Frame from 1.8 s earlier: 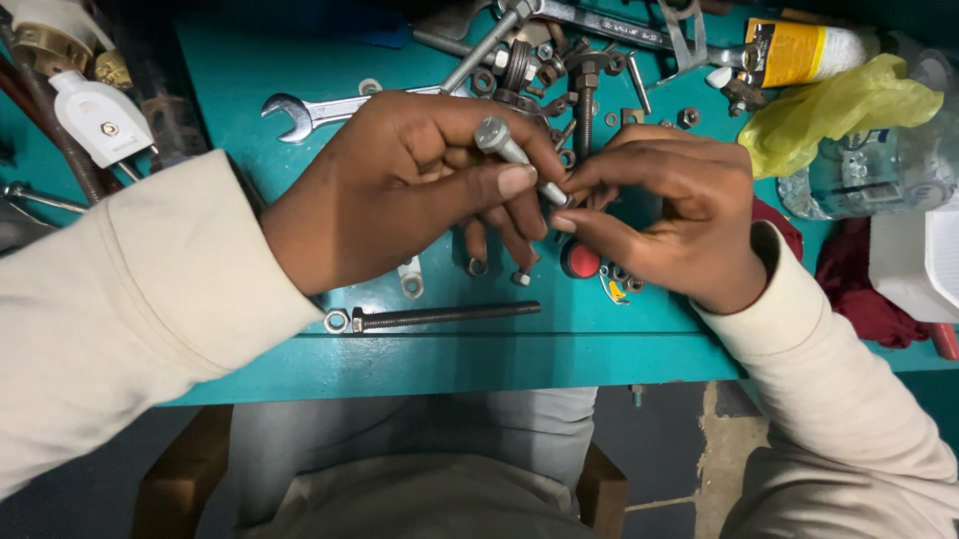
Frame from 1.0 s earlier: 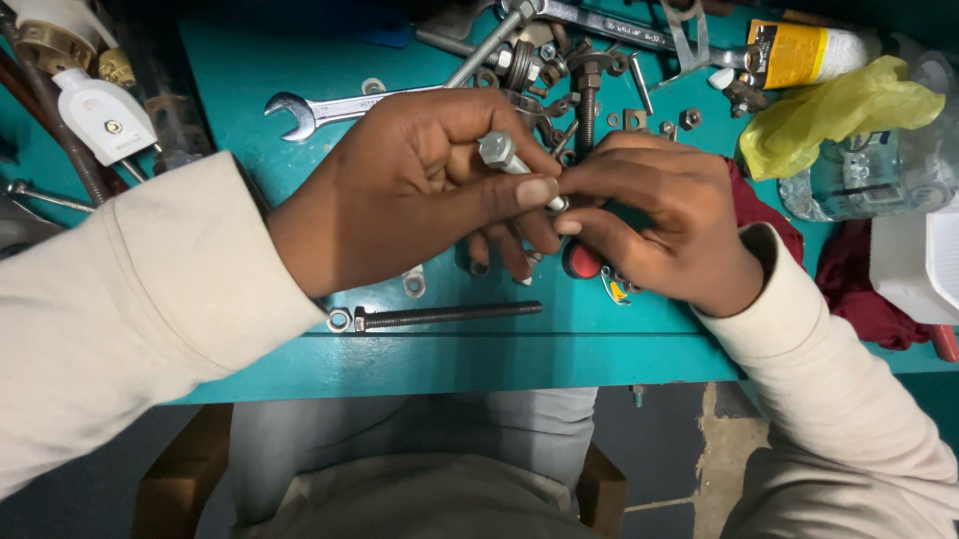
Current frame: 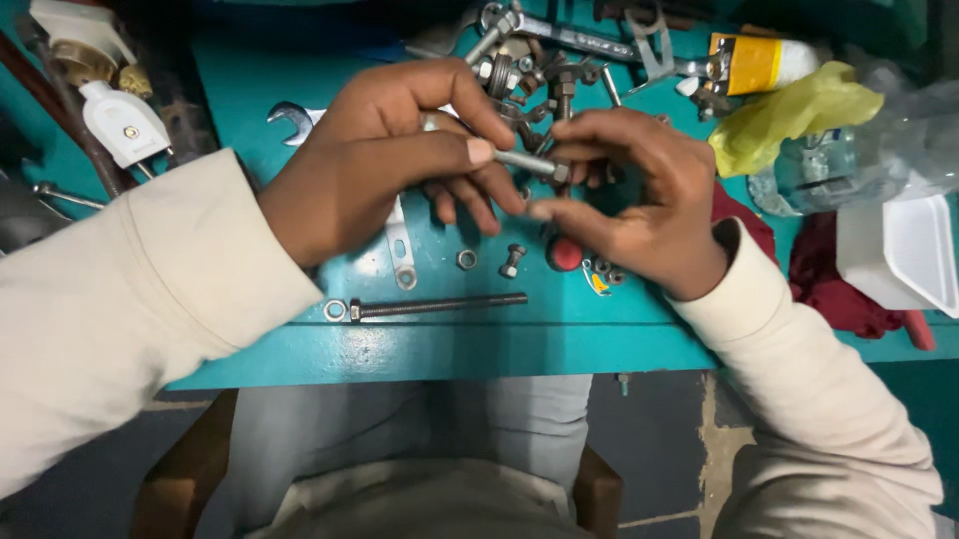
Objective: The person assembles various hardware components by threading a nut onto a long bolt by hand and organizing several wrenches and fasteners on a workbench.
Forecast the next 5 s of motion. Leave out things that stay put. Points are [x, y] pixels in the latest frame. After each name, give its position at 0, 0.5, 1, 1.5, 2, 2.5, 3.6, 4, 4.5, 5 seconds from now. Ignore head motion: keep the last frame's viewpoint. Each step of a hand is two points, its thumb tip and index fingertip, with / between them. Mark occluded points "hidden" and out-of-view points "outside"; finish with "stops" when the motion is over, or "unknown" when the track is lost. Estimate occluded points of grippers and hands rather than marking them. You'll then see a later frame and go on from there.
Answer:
silver hex bolt: [496, 153] [498, 104] [513, 83] [454, 71] [456, 109] [456, 100] [496, 166] [489, 181] [492, 165] [492, 184]
small steel hex nut: [559, 174] [564, 109] [583, 103] [515, 58] [522, 104] [490, 83] [557, 166] [550, 185] [549, 162] [546, 196]
left hand: [478, 148]/[497, 145] [465, 103]/[484, 99] [482, 80]/[528, 66] [447, 78]/[480, 45] [463, 127]/[495, 87] [460, 133]/[483, 90] [507, 192]/[548, 114] [500, 198]/[545, 107] [496, 186]/[530, 94] [500, 201]/[545, 116]
right hand: [543, 199]/[558, 143] [559, 167]/[590, 102] [575, 169]/[592, 129] [565, 159]/[571, 131] [574, 128]/[585, 104] [589, 136]/[594, 119] [543, 215]/[562, 128] [542, 204]/[556, 159] [558, 201]/[569, 139] [558, 197]/[555, 175]

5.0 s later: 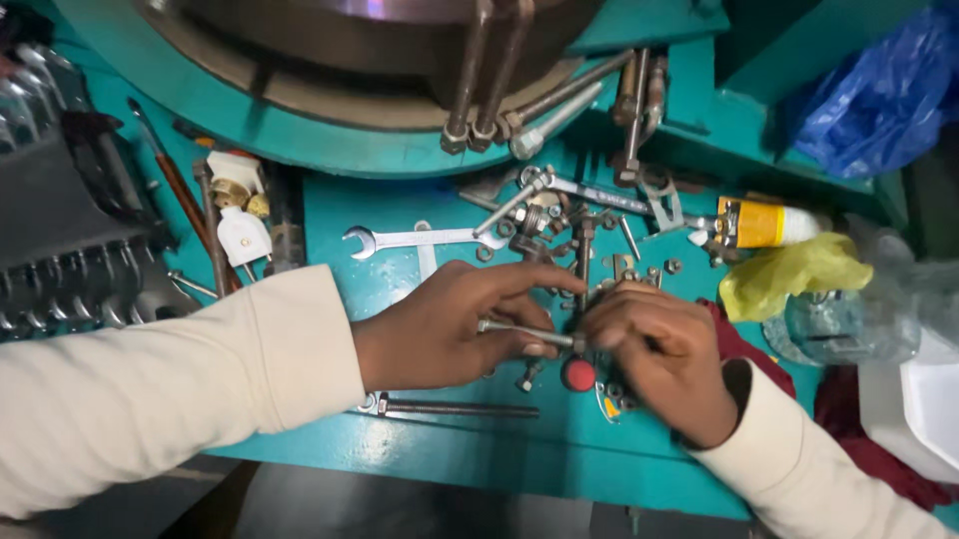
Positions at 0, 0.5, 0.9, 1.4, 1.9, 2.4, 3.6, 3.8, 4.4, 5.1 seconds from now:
silver hex bolt: [530, 332] [525, 318] [525, 304] [526, 315] [516, 327] [530, 339] [574, 342] [573, 329] [574, 349] [562, 348]
small steel hex nut: [578, 343] [575, 322] [564, 302] [567, 315] [571, 332] [568, 349] [620, 337] [622, 333] [619, 348] [600, 354]
left hand: [537, 347]/[579, 282] [534, 340]/[566, 274] [531, 318]/[562, 265] [533, 326]/[562, 273] [551, 350]/[558, 317] [534, 342]/[571, 305] [534, 358]/[558, 328] [531, 363]/[546, 344] [543, 363]/[550, 359] [531, 356]/[539, 353]
right hand: [589, 344]/[587, 325] [607, 321]/[591, 309] [587, 343]/[571, 328] [583, 345]/[578, 294] [587, 351]/[584, 333] [572, 375]/[575, 332] [615, 346]/[631, 322] [617, 342]/[634, 323] [602, 360]/[624, 334] [591, 396]/[618, 336]

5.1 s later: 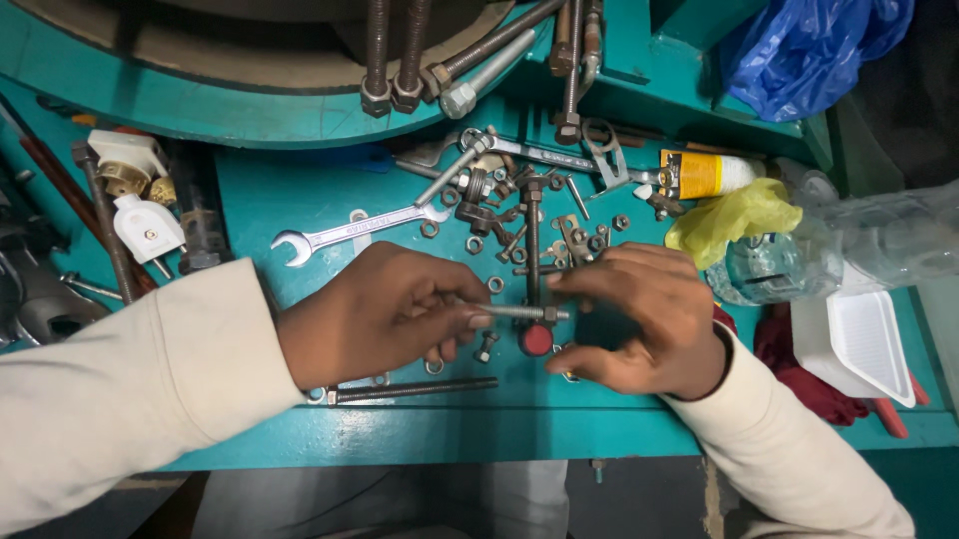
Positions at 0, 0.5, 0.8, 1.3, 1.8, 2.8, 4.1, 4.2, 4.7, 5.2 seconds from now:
silver hex bolt: [511, 311] [511, 313] [512, 310] [513, 315] [515, 310] [515, 303] [512, 303] [518, 306] [512, 247] [537, 294]
small steel hex nut: [550, 314] [549, 317] [547, 313] [543, 320] [542, 312] [539, 304] [550, 293] [546, 289] [549, 273] [552, 254]
left hand: [479, 324]/[488, 319] [481, 323]/[487, 323] [483, 321]/[488, 322] [483, 324]/[489, 324] [486, 320]/[490, 318] [482, 316]/[488, 316] [494, 343]/[495, 305] [484, 349]/[494, 324] [452, 289]/[498, 280] [458, 329]/[524, 308]
right hand: [543, 360]/[566, 295] [543, 337]/[564, 306] [541, 337]/[566, 299] [543, 368]/[573, 308] [542, 358]/[564, 265] [564, 343]/[571, 289] [551, 297]/[559, 286] [549, 288]/[561, 278] [501, 277]/[544, 252] [543, 279]/[561, 252]

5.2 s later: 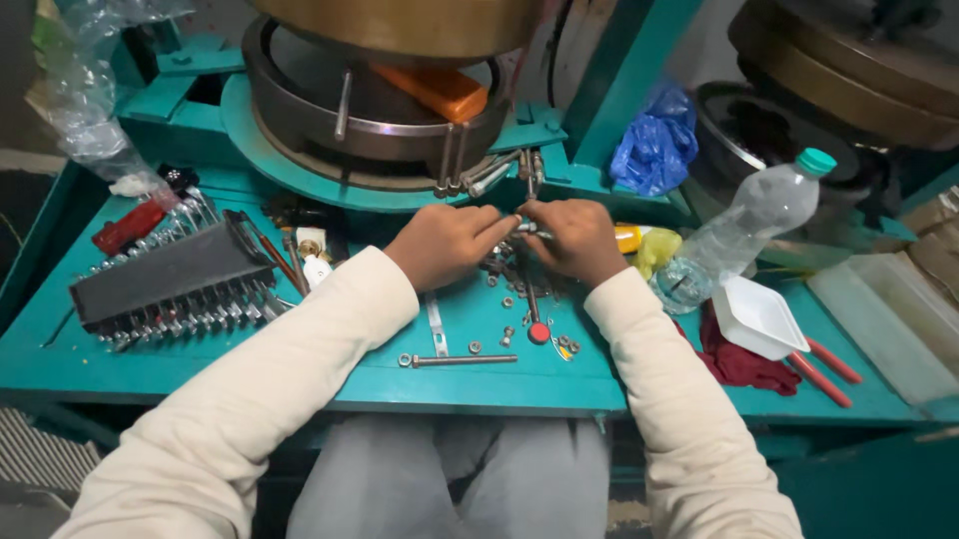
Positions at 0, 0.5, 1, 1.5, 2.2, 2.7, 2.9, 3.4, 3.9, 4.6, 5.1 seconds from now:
silver hex bolt: [520, 228] [504, 212] [528, 230] [539, 231] [531, 220] [524, 222] stops
left hand: [491, 240]/[513, 220] [500, 223]/[503, 203] [511, 245]/[523, 217] [505, 251]/[525, 227] [509, 240]/[527, 216] [500, 237]/[518, 214] stops
right hand: [525, 237]/[526, 212] [534, 213]/[533, 199] [546, 224]/[548, 225] [544, 236]/[545, 220] [542, 225]/[543, 209] [535, 230]/[537, 216] [532, 228]/[536, 209] [532, 231]/[537, 210] [532, 224]/[537, 210] [534, 227]/[536, 224] [530, 235]/[536, 223]

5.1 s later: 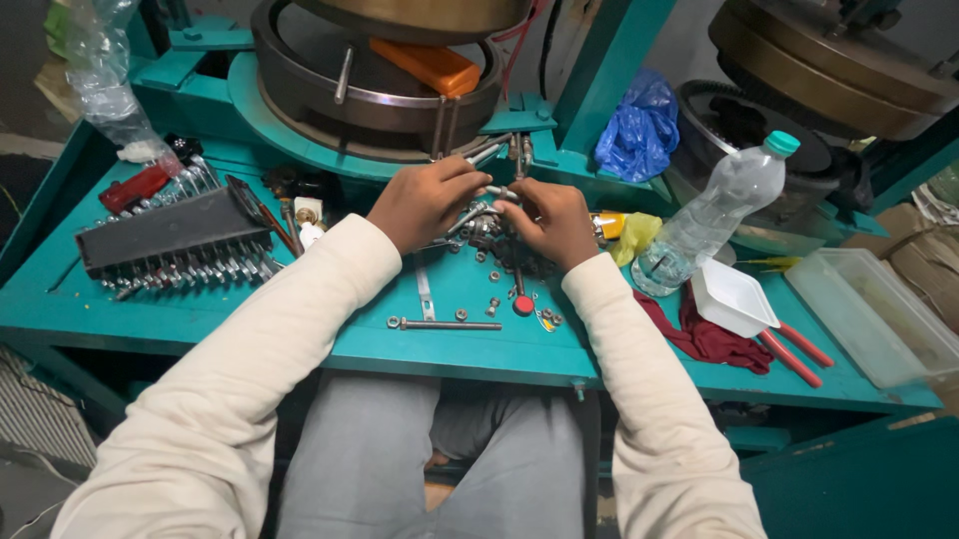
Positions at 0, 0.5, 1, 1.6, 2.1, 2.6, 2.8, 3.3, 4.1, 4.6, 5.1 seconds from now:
silver hex bolt: [494, 190] [495, 189] [495, 189] [495, 190] [493, 189] [492, 191] [492, 193] [499, 196] [482, 196] [463, 205] [459, 208]
left hand: [475, 196]/[486, 178] [471, 196]/[487, 176] [473, 194]/[487, 172] [476, 193]/[488, 171] [474, 194]/[489, 170] [473, 195]/[487, 173] [473, 196]/[489, 172] [474, 199]/[487, 180] outside outside outside
right hand: [503, 203]/[510, 193] [505, 197]/[510, 195] [497, 203]/[510, 197] [500, 204]/[509, 195] [501, 202]/[509, 196] [500, 202]/[508, 198] [500, 202]/[509, 199] [498, 208]/[509, 200] [497, 208]/[508, 202] [484, 214]/[498, 207] [479, 222]/[498, 221]

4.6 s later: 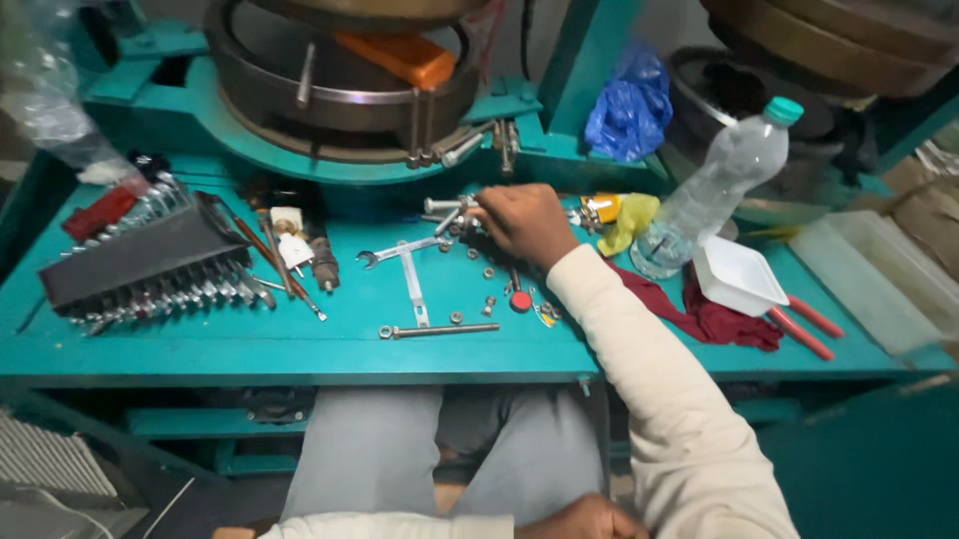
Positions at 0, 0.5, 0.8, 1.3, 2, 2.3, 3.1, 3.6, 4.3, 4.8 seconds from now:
silver hex bolt: [448, 205] [444, 208] [453, 199] [446, 234] [437, 249] [439, 247] [443, 244] stops
left hand: outside outside [526, 340]/[522, 341] [412, 240]/[422, 221] [419, 246]/[438, 259] [419, 244]/[440, 259] [427, 247]/[446, 252] [430, 248]/[450, 249] [435, 250]/[451, 249] [438, 253]/[453, 246]
right hand: [471, 214]/[486, 206] [466, 223]/[487, 220] [473, 216]/[495, 223] [467, 233]/[480, 224] [454, 256]/[475, 243] [454, 262]/[473, 243] [458, 258]/[463, 231] [459, 256]/[461, 230] [458, 258]/[467, 233] [459, 257]/[470, 231]

